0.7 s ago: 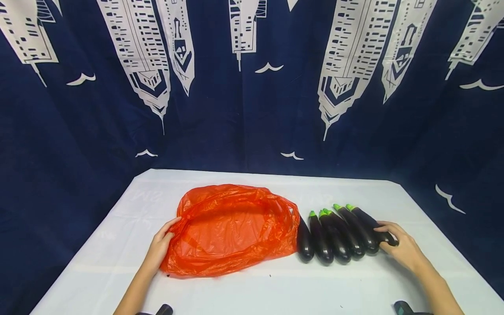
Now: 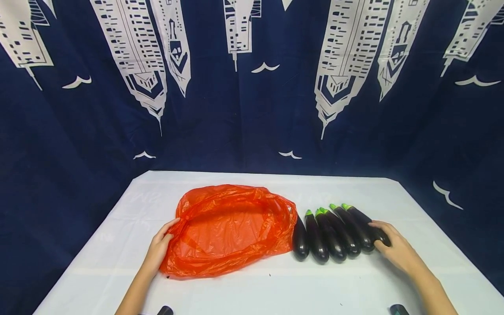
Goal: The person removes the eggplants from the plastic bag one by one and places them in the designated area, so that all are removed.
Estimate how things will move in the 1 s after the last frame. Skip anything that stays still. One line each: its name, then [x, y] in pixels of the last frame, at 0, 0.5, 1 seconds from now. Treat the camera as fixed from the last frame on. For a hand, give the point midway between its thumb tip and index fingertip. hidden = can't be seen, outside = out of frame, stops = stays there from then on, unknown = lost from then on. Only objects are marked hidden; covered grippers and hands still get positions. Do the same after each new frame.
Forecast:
right hand: [377, 232] [372, 219] [354, 203]

